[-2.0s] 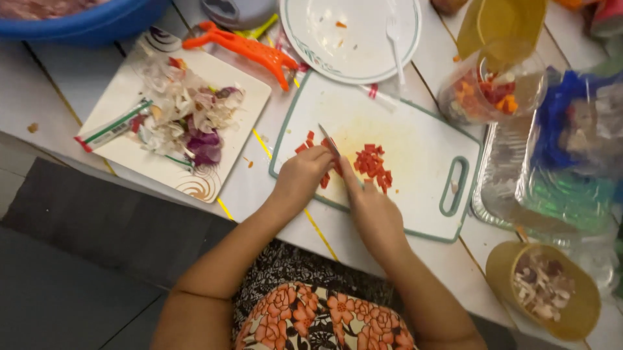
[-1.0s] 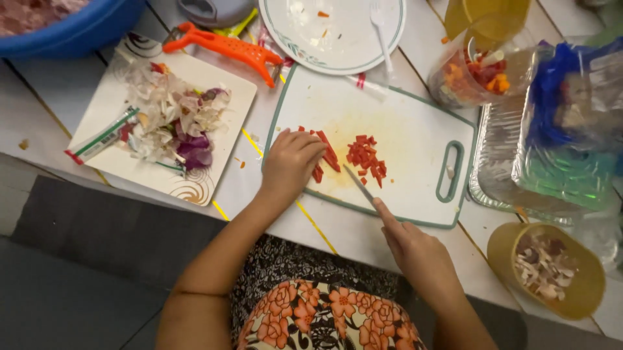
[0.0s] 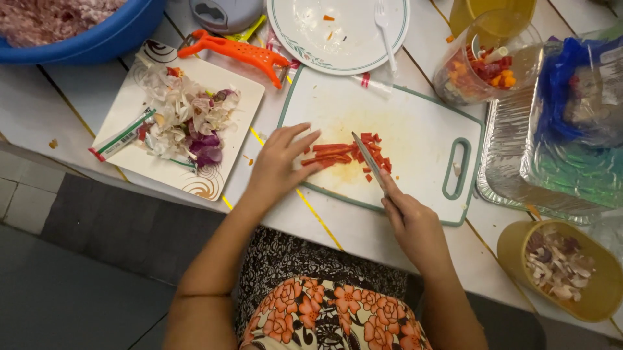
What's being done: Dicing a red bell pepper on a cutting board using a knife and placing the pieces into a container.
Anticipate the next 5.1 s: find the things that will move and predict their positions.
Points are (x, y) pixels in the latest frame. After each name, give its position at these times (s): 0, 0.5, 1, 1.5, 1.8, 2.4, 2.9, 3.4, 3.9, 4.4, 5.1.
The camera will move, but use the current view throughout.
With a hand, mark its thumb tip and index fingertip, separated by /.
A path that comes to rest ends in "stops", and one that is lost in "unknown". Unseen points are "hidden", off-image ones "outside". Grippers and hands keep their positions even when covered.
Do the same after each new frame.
green-handled knife: (376, 171) (377, 172) (356, 184) (335, 159) (345, 175) (366, 178) (343, 189) (342, 185) (347, 199) (348, 197) (350, 190)
left hand: (320, 167)/(321, 132) (320, 171)/(335, 145) (333, 177)/(334, 155) (331, 170)/(331, 158) (332, 171)/(332, 160) (333, 173)/(333, 157) (326, 177)/(325, 164) (323, 172)/(324, 166) (322, 175)/(325, 170) (323, 177)/(326, 173) (325, 182)/(326, 176)
right hand: (385, 204)/(382, 172) (385, 205)/(383, 174) (368, 215)/(360, 186) (356, 200)/(338, 167) (367, 219)/(346, 182) (376, 218)/(365, 188) (359, 225)/(345, 195) (369, 229)/(346, 195) (374, 244)/(351, 208) (371, 239)/(350, 200) (361, 226)/(352, 194)

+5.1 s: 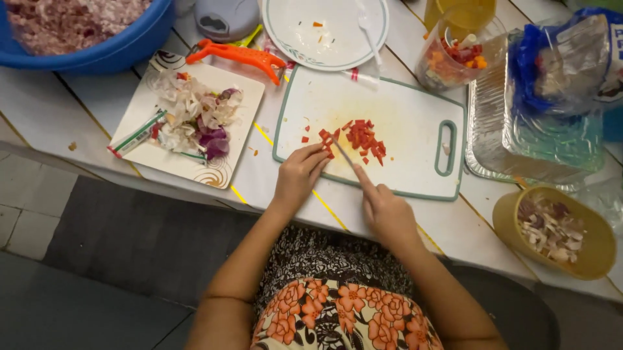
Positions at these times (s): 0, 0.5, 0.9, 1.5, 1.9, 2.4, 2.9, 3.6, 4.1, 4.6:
green-handled knife: (351, 164) (339, 169) (320, 144) (336, 165) (335, 155) (361, 147) (343, 165) (435, 124) (426, 136) (426, 136)
red bell pepper pieces: (329, 144) (326, 145) (325, 138) (327, 143) (332, 139) (356, 135) (357, 134) (357, 134) (348, 126) (330, 119)
left hand: (328, 159)/(328, 153) (324, 162)/(322, 153) (323, 154)/(321, 150) (324, 154)/(323, 152) (326, 157)/(327, 155) (324, 147)/(324, 134) (302, 141)/(308, 125) (347, 80)/(329, 81) (327, 86)/(329, 53) (325, 88)/(329, 59)
right hand: (364, 196)/(354, 167) (356, 200)/(340, 172) (343, 181)/(324, 150) (364, 203)/(340, 173) (360, 189)/(337, 160) (372, 179)/(364, 152) (357, 192)/(345, 165) (437, 148)/(442, 123) (343, 158)/(356, 102) (334, 130)/(321, 119)

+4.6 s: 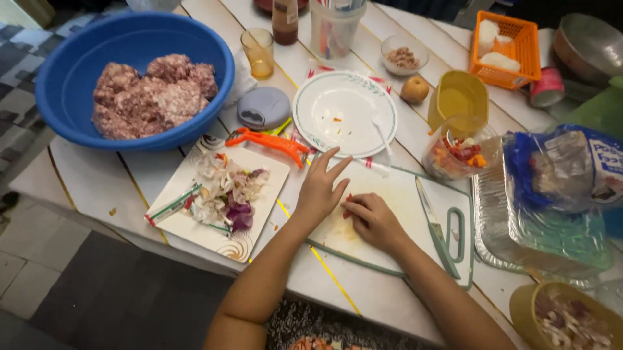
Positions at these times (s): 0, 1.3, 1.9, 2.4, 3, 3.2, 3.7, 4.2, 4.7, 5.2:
red bell pepper pieces: (349, 207) (431, 170) (488, 128) (461, 151) stops
left hand: (345, 181)/(351, 159) (345, 180)/(348, 160) (339, 175)/(342, 155) (338, 175)/(340, 155) (336, 175)/(338, 155) (339, 176)/(343, 156) (342, 176)/(346, 158) (341, 179)/(346, 162) (335, 174)/(339, 159) (340, 178)/(343, 164)
right hand: (351, 216)/(340, 206) (437, 145)/(431, 170) (502, 110)/(495, 119) (443, 161)/(452, 140) (337, 230)/(325, 219) (354, 257)/(344, 238) (366, 267)/(369, 253) (401, 249)/(410, 250) (504, 113)/(496, 118) (405, 268)/(406, 252)

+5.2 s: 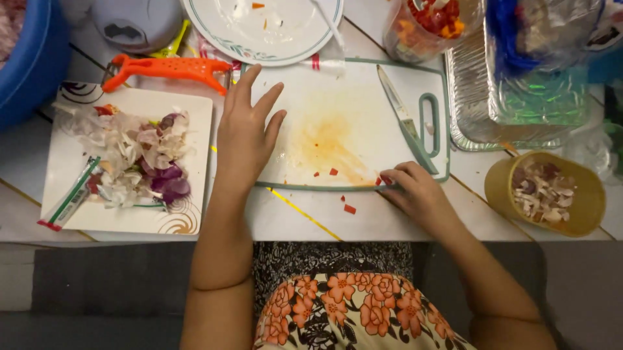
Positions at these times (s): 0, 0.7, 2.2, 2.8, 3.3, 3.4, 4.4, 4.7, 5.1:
right hand: (382, 193)/(381, 174) (352, 218)/(343, 209) (335, 197)/(318, 188) (342, 181)/(339, 179) (351, 174)/(346, 168) (355, 170)/(350, 164) (361, 173)/(353, 168) (360, 170)/(354, 163) (369, 160)/(365, 143)

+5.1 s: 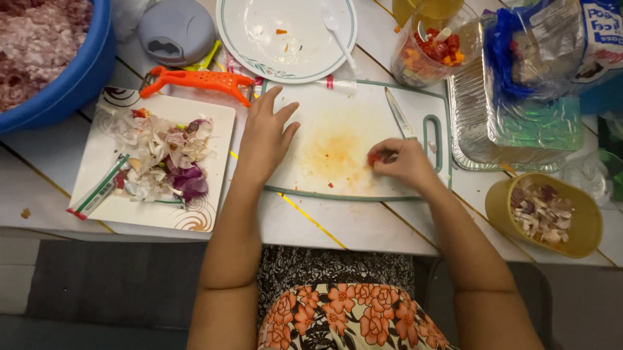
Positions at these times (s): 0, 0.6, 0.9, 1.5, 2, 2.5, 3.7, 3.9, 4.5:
clear plastic chopper container: (435, 46) (435, 46) (435, 46) (435, 46) (435, 46) (435, 46) (435, 46) (435, 46) (424, 53)
small orange carrot scrap: (281, 31) (281, 31) (281, 31) (286, 48) hidden hidden hidden hidden hidden
left hand: (295, 123)/(297, 106) (290, 121)/(289, 100) (281, 116)/(281, 95) (276, 110)/(276, 90) (273, 110)/(273, 90) (273, 113)/(269, 92) (269, 113)/(268, 93) (269, 116)/(267, 97) (290, 121)/(289, 103)
right hand: (375, 167)/(372, 152) (376, 103)/(369, 92) (326, 71)/(320, 66) (289, 60)/(287, 62) outside (302, 18)/(291, 13) (285, 87)/(277, 82) (299, 85)/(290, 74) (411, 71)/(427, 52)

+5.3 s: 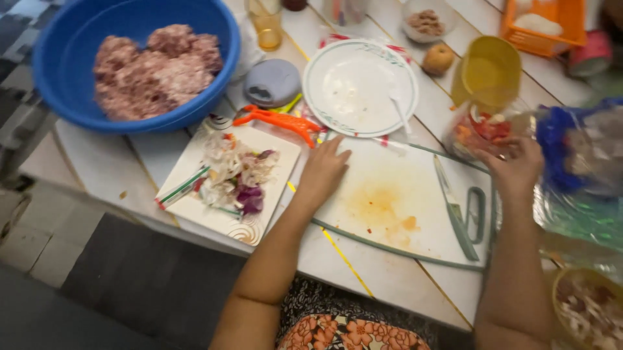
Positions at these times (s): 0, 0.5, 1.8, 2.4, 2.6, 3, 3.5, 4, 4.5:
red bell pepper pieces: (490, 128) (484, 123) (391, 160) (378, 150) (380, 149) (377, 108) (373, 81) (367, 85) (384, 106)
clear plastic chopper container: (488, 128) (491, 120) (394, 157) (381, 147) (383, 146) (381, 106) (366, 78) (354, 75) (364, 68)
white plastic fork: (400, 114) (400, 114) (400, 114) (405, 112) (409, 114) (468, 60) (415, 74) (375, 72) (389, 62)
left hand: (343, 168)/(347, 153) (344, 165)/(349, 149) (389, 198)/(367, 153) (379, 186)/(352, 145) (383, 187)/(353, 150) (393, 137)/(363, 126) (378, 103)/(357, 100) (364, 95)/(356, 100) (361, 93)/(357, 101)
right hand: (476, 150)/(500, 144) (471, 150)/(497, 148) (438, 183)/(453, 134) (403, 125)/(410, 111) (425, 121)/(422, 114) (487, 86)/(494, 56) (430, 87)/(415, 73) (396, 81)/(376, 73) (404, 84)/(384, 75)

